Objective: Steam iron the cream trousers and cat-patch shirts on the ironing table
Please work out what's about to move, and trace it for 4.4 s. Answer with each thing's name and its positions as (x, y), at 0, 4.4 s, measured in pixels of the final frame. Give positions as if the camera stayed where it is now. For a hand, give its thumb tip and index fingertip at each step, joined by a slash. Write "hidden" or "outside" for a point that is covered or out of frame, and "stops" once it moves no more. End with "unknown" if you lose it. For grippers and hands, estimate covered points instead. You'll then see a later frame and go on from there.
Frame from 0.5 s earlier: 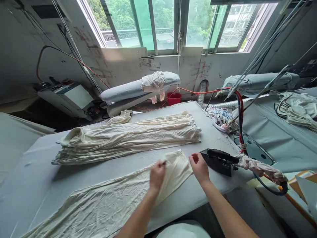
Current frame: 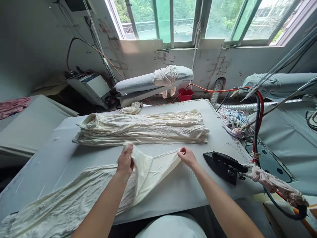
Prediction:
black steam iron: (223, 166) (129, 186)
cream trousers: (94, 195) (87, 206)
left hand: (134, 147)/(132, 150) (85, 174)/(86, 174)
right hand: (179, 154)/(180, 154) (110, 197)/(115, 193)

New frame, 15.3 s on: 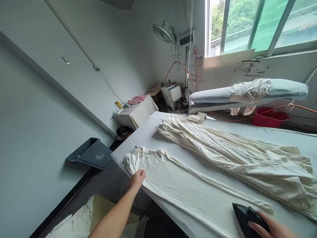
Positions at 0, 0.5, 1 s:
black steam iron: hidden (193, 187) (150, 156)
cream trousers: (186, 192) (168, 179) hidden
left hand: (144, 172)/(146, 173) (162, 146)/(163, 148) unknown

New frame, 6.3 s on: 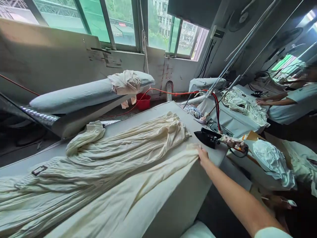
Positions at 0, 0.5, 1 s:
cream trousers: (124, 198) (148, 199) (166, 199)
right hand: (198, 143)/(197, 146) (203, 174)/(207, 175) (208, 157)/(207, 157)

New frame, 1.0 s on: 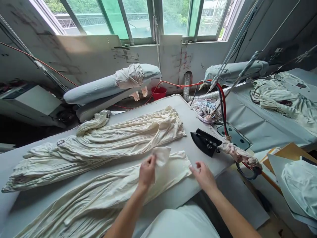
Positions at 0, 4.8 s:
black steam iron: (205, 142) outside
cream trousers: (109, 198) outside
left hand: (158, 156)/(157, 164) outside
right hand: (189, 166)/(191, 165) outside

